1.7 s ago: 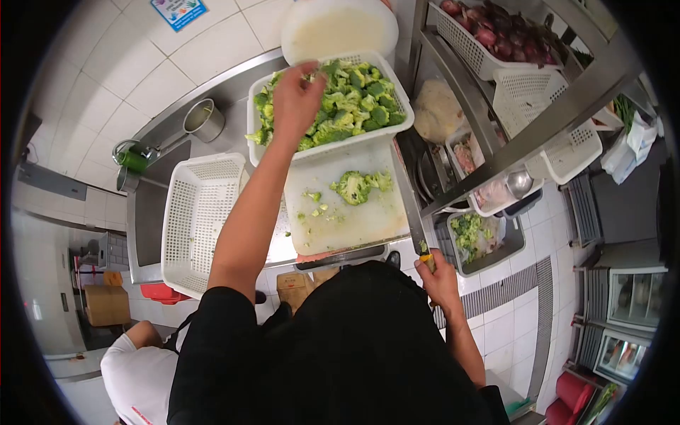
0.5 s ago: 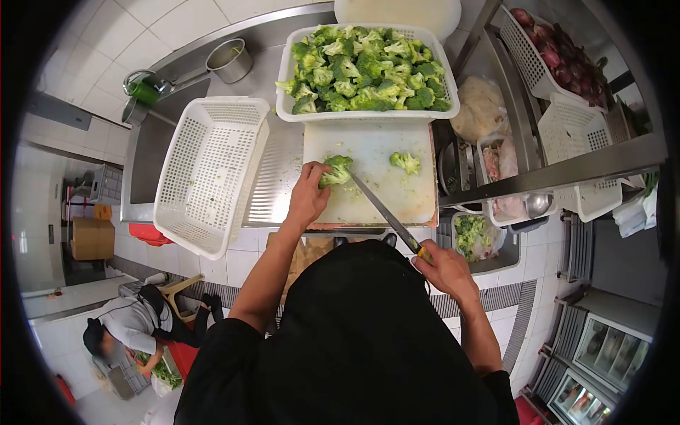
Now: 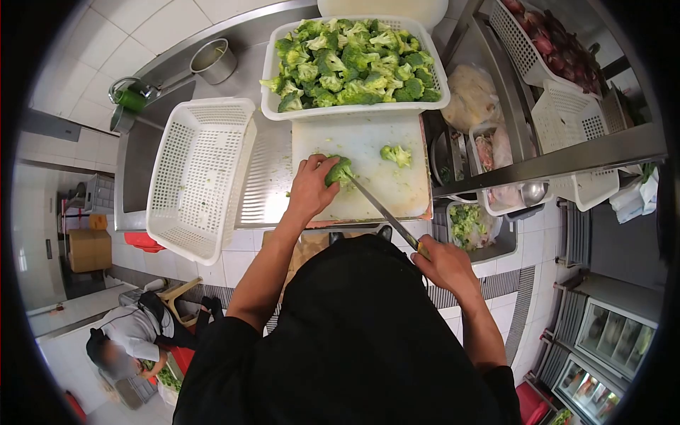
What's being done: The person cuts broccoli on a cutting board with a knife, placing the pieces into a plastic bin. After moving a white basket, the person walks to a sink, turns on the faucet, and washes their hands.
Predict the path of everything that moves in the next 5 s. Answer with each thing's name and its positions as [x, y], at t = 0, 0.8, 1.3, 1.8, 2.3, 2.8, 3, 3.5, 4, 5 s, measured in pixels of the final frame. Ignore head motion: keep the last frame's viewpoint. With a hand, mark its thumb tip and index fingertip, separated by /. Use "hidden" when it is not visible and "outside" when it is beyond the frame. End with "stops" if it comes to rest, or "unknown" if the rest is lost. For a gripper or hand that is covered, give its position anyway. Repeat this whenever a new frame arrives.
yellow-handled knife: [387, 216] [376, 202] [381, 218] [365, 207] [359, 210] [376, 221] [403, 220] [387, 214] [385, 214] [405, 201]
large broccoli piece: [339, 172] [339, 165] [325, 173] [325, 173] [325, 173] [336, 179] [339, 176] [343, 170] [339, 169] [354, 177]
left hand: [334, 181]/[336, 156] [336, 176]/[337, 151] [316, 187]/[320, 162] [316, 190]/[322, 165] [312, 192]/[324, 165] [324, 183]/[335, 161] [330, 178]/[338, 160] [340, 167]/[343, 152] [331, 171]/[337, 156] [360, 153]/[357, 140]
right hand: [417, 254]/[427, 249] [397, 226]/[405, 219] [414, 254]/[424, 247] [387, 229]/[395, 225] [379, 230]/[381, 224] [414, 253]/[420, 245] [434, 261]/[441, 254] [420, 255]/[428, 247] [400, 231]/[406, 226] [418, 245]/[427, 238]

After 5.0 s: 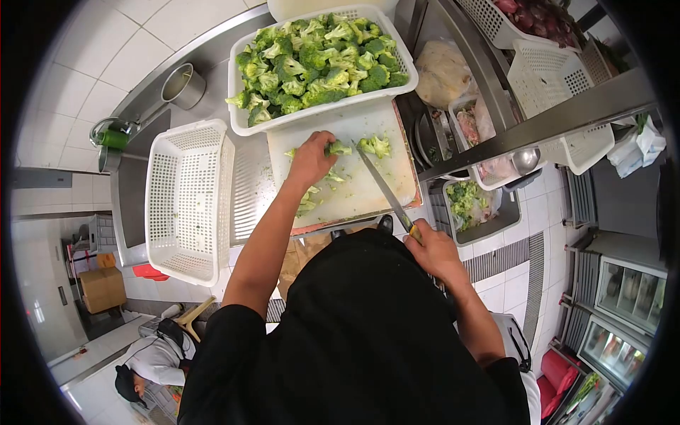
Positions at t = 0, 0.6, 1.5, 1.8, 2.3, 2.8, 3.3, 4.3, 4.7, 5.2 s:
yellow-handled knife: [388, 192] [371, 180] [379, 179] [369, 181] [379, 183] [378, 183] [385, 191] [382, 209] [394, 186] [416, 192]
large broccoli piece: [333, 176] [333, 176] [331, 166] [333, 166] [333, 136] [333, 136] [333, 136] [333, 136] [334, 136] [351, 126]
cut broccoli floret: [308, 201] [308, 201] [308, 201] [308, 201] [308, 201] [297, 204] [331, 177] [338, 181] [329, 154] [345, 139]
left hand: [336, 152]/[330, 139] [336, 156]/[332, 146] [326, 160]/[319, 156] [330, 164]/[319, 157] [293, 177]/[291, 162] [293, 213]/[295, 193] [328, 180]/[322, 165] [339, 184]/[337, 168] [322, 161]/[327, 131] [344, 149]/[355, 121]
right hand: [408, 236]/[418, 226] [391, 216]/[400, 208] [396, 220]/[405, 211] [385, 223]/[395, 215] [400, 222]/[409, 213] [402, 229]/[411, 221] [411, 235]/[420, 223] [409, 248]/[419, 238] [416, 230]/[424, 221] [427, 239]/[435, 234]

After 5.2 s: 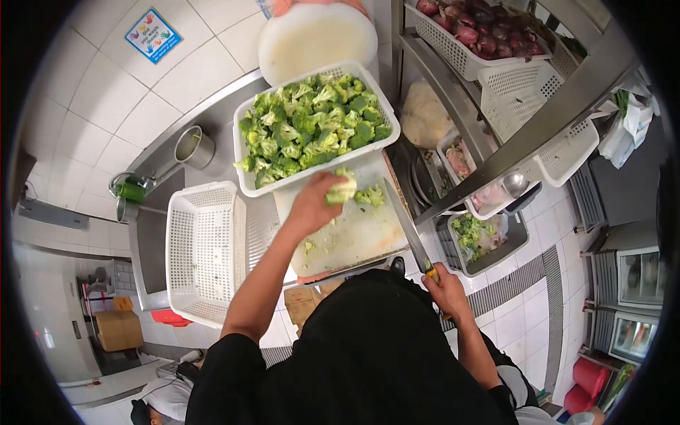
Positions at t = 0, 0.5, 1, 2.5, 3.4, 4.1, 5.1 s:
yellow-handled knife: [411, 234] [432, 244] [439, 246] [325, 221] [318, 226] stops
empty white perforated basket: [205, 252] [205, 252] [205, 252] [205, 252] [209, 253] [270, 196] [525, 300]
pale broccoli floret: [370, 197] [370, 197] [372, 213] hidden hidden hidden hidden
left hand: [339, 204]/[345, 178] [324, 79]/[321, 68] [368, 215]/[378, 199] [309, 278]/[307, 268] [214, 318]/[208, 313] [195, 280]/[189, 257] [313, 310]/[328, 287]
right hand: [424, 275]/[432, 270] [437, 278]/[444, 273] [439, 269]/[448, 262] [370, 239]/[362, 220] [368, 236]/[370, 233] [376, 249]/[385, 228] [486, 367]/[495, 360]

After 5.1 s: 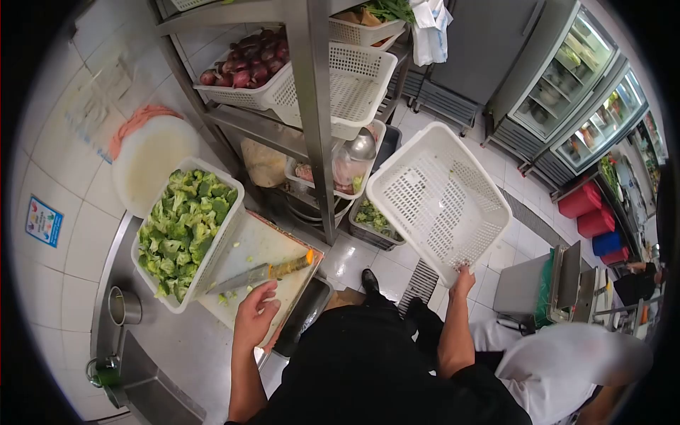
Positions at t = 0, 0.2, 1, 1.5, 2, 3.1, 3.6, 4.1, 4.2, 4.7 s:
left hand: [277, 302]/[274, 281] [283, 305]/[277, 291] [342, 350]/[336, 354] [365, 368]/[366, 368] [347, 383]/[347, 382] [363, 416]/[366, 413] outside outside outside [137, 388]/[126, 384]
right hand: [461, 263]/[463, 255] [466, 237]/[468, 236] [391, 190]/[390, 195] [352, 260]/[351, 261] [307, 349]/[301, 345] [236, 423]/[233, 421] [218, 422]/[209, 419] outside outside/[218, 424] [140, 404]/[139, 399]

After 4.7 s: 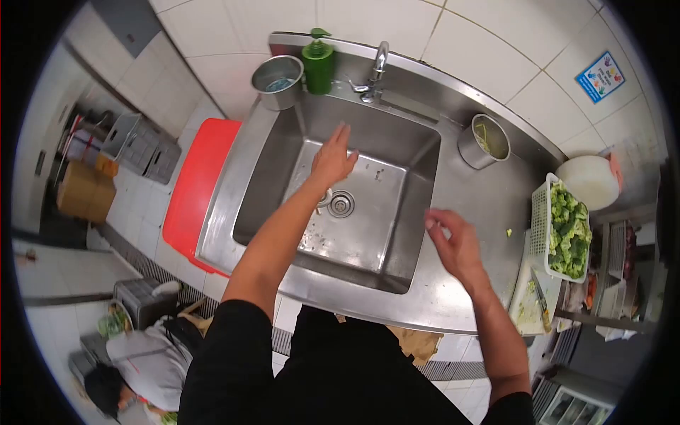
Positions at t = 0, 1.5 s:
left hand: [355, 151]/[345, 123] [349, 83]/[369, 81]
right hand: [428, 222]/[426, 212] [395, 93]/[383, 91]

